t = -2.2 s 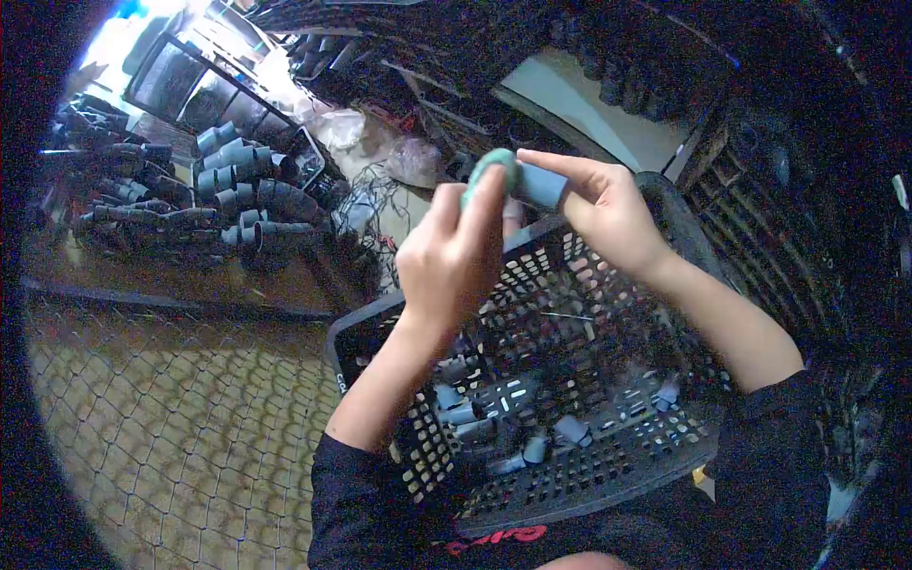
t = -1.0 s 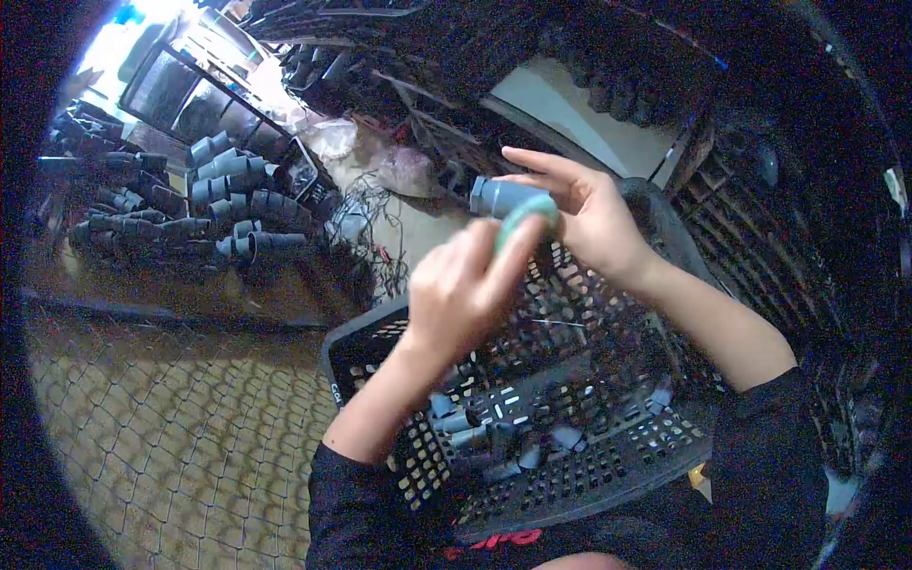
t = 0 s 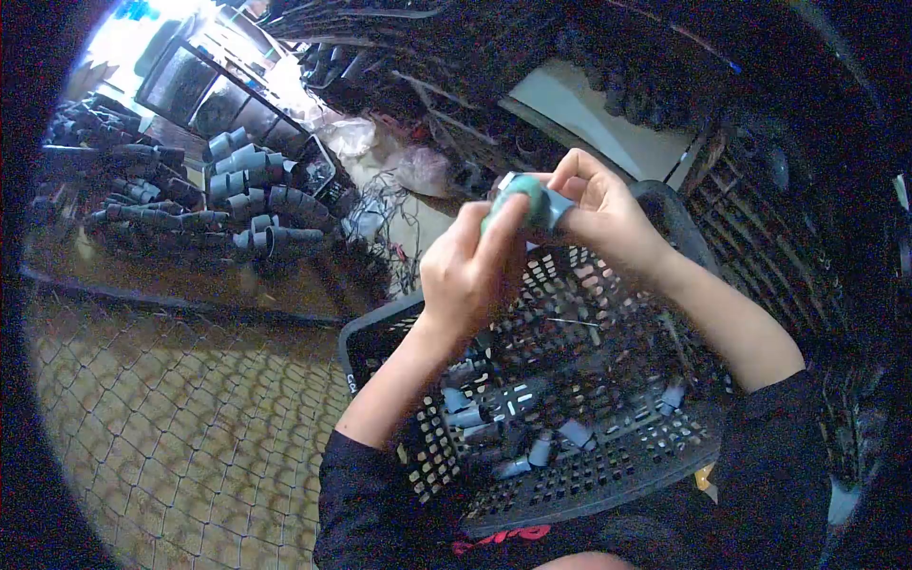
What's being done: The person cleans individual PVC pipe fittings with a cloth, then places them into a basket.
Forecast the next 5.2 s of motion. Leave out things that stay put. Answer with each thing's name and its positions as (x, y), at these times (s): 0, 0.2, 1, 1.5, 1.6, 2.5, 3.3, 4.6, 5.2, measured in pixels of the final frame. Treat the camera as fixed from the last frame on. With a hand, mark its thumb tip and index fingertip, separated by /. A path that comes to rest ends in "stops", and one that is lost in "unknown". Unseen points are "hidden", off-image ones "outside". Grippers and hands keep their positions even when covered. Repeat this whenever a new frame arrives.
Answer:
green cleaning cloth: (519, 199) (487, 180) (520, 236) (471, 209) (459, 197) (494, 238) (451, 195) (432, 189) hidden
black plastic basket: (544, 370) (544, 370) (544, 370) (544, 370) (544, 370) (534, 369) (530, 395) stops
gray PVC pipe fitting: (544, 207) (516, 204) (532, 183) (554, 165) (583, 136) hidden (590, 163) stops
left hand: (514, 227)/(519, 190) (493, 212)/(481, 172) (538, 233)/(538, 208) (471, 219)/(482, 200) (466, 211)/(465, 183) (483, 237)/(479, 249) (453, 196)/(466, 195) (425, 194)/(433, 191) (397, 470)/(405, 460)
right hand: (541, 206)/(547, 187) (545, 187)/(536, 181) (545, 208)/(533, 134) (556, 187)/(560, 141) (582, 143)/(597, 110) (648, 120)/(668, 92) (479, 252)/(479, 243) (520, 172)/(532, 163) (750, 371)/(741, 334)

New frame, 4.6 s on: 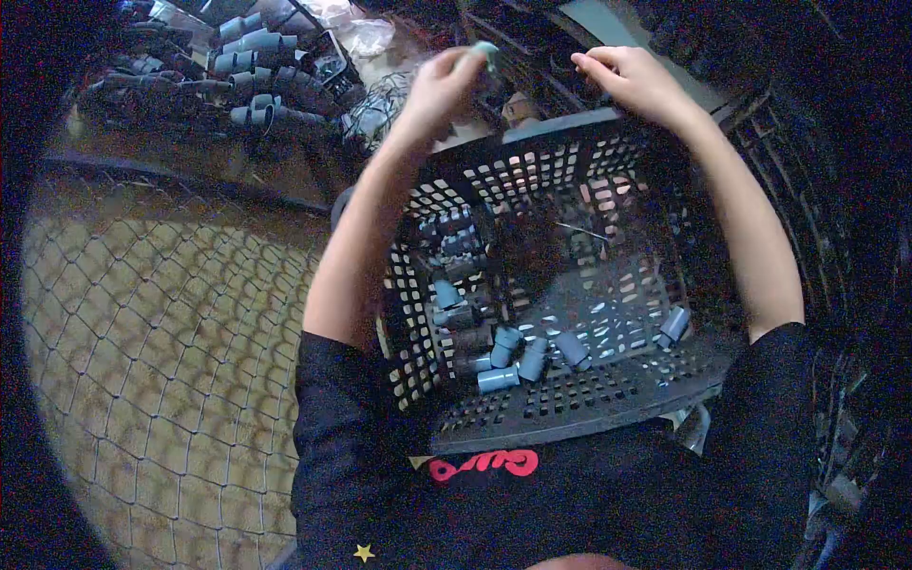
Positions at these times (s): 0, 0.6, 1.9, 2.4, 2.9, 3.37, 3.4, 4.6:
black plastic basket: (549, 285) (554, 286) (418, 141) (430, 157) (429, 158) (421, 153) (423, 154) (538, 274)
gray PVC pipe fitting: (668, 59) (668, 59) (668, 59) (535, 63) (476, 75) (446, 83) (449, 85) (756, 177)
left hand: (482, 56)/(483, 61) (382, 360)/(389, 350) (329, 173)/(321, 184) (351, 182)/(345, 196) (352, 178)/(347, 192) (354, 183)/(351, 196) (354, 183)/(351, 195) (349, 374)/(351, 378)
right hand: (580, 63)/(588, 63) (759, 316)/(752, 282) (509, 111)/(501, 92) (469, 180)/(470, 166) (485, 257)/(480, 255) (467, 101)/(476, 99) (472, 102)/(483, 105) (745, 194)/(724, 175)

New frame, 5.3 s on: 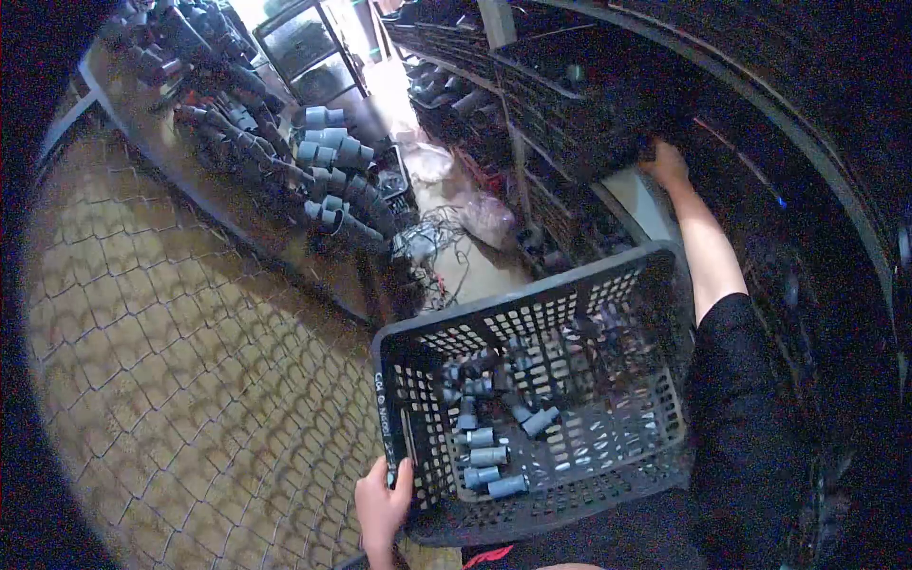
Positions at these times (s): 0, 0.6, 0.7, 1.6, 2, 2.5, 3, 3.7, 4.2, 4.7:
green cleaning cloth: hidden hidden hidden (391, 455) (357, 399) (651, 211) (595, 246) (624, 274) (628, 284) (619, 266)
black plastic basket: (534, 399) (540, 395) (539, 397) (557, 399) (573, 404) stops
gray PVC pipe fitting: hidden hidden hidden hidden hidden hidden (618, 276) (621, 251) (616, 264) (635, 276)
left hand: (404, 463)/(397, 468) (411, 445)/(406, 451) (410, 445)/(405, 451) (410, 446)/(391, 444) (358, 395)/(351, 382) (645, 229)/(646, 194) (587, 268)/(598, 249) (608, 295)/(618, 277) (618, 312)/(635, 291) (609, 287)/(617, 256)
right hand: (641, 162)/(651, 140) (648, 166)/(661, 157) (646, 163)/(660, 156) (629, 239)/(652, 255) (554, 384)/(562, 374) (572, 355)/(560, 338) (620, 251)/(608, 238) (635, 222)/(605, 232) (623, 234)/(600, 258) (630, 231)/(617, 255)

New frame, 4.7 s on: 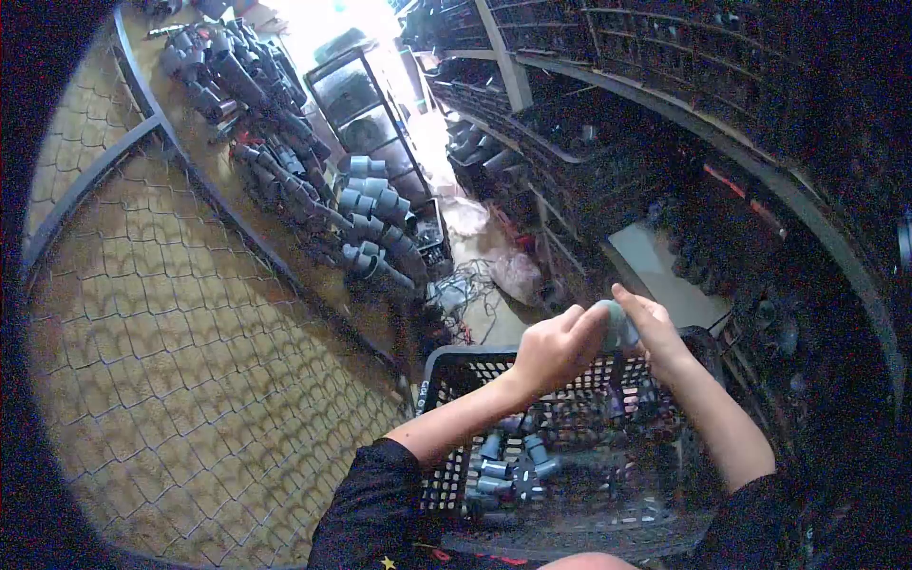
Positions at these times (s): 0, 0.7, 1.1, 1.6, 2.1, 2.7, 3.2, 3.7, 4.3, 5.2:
green cleaning cloth: (608, 322) (610, 327) (622, 353) (595, 326) (609, 339) (617, 355) (602, 325) (609, 331) (618, 361) (618, 360)
gray PVC pipe fitting: (626, 331) (622, 319) (615, 329) (616, 329) (609, 324) (610, 324) (618, 329) (610, 310) (615, 333) (618, 334)
left hand: (600, 341)/(606, 313) (600, 352)/(611, 327) (606, 366)/(625, 353) (587, 341)/(596, 322) (596, 355)/(609, 337) (601, 372)/(618, 358) (594, 338)/(599, 320) (593, 349)/(604, 330) (599, 375)/(623, 365) (600, 373)/(616, 362)

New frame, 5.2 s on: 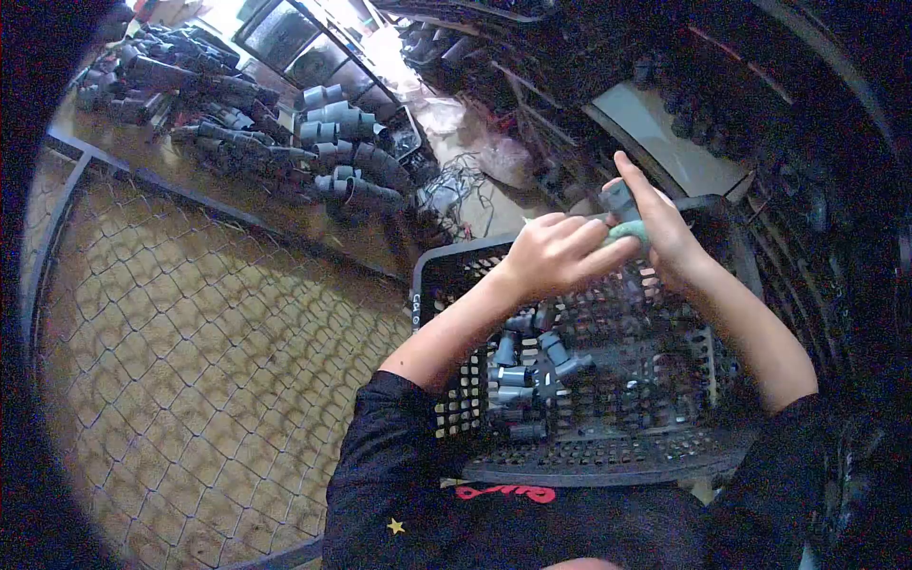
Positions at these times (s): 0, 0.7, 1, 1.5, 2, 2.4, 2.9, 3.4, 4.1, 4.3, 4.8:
green cleaning cloth: (627, 237) (615, 223) (614, 214) (602, 205) (611, 213) (604, 212) (610, 216) (592, 201) (625, 233) (607, 215) (630, 235)
left hand: (608, 254)/(625, 240) (601, 236)/(621, 225) (597, 229)/(612, 210) (590, 219)/(597, 199) (597, 230)/(615, 211) (593, 228)/(611, 211) (595, 228)/(611, 211) (583, 218)/(596, 199) (606, 251)/(627, 238) (592, 230)/(613, 210) (605, 253)/(635, 241)

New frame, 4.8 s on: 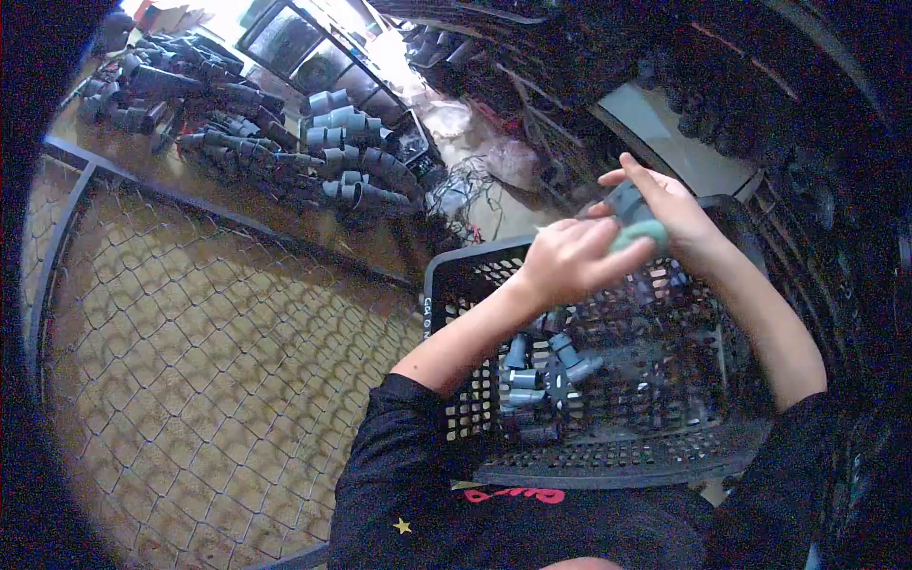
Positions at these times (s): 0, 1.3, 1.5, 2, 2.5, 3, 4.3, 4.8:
green cleaning cloth: (640, 237) (624, 216) (603, 211) (545, 191) (581, 203) (586, 189) (579, 171) (578, 219)
gray PVC pipe fitting: (628, 204) (630, 194) (633, 222) (591, 205) (648, 64) (651, 76) hidden hidden
left hand: (615, 256)/(645, 243) (611, 239)/(625, 216) (596, 228)/(609, 204) (539, 205)/(537, 178) (568, 188)/(565, 206) (578, 205)/(578, 188) (547, 136)/(582, 160) (592, 140)/(600, 134)
right hand: (626, 153)/(602, 186) (628, 161)/(604, 194) (610, 163)/(590, 201) (586, 167)/(574, 193) (637, 77)/(650, 59) (667, 85)/(654, 62) (618, 125)/(598, 126) (602, 195)/(599, 159)

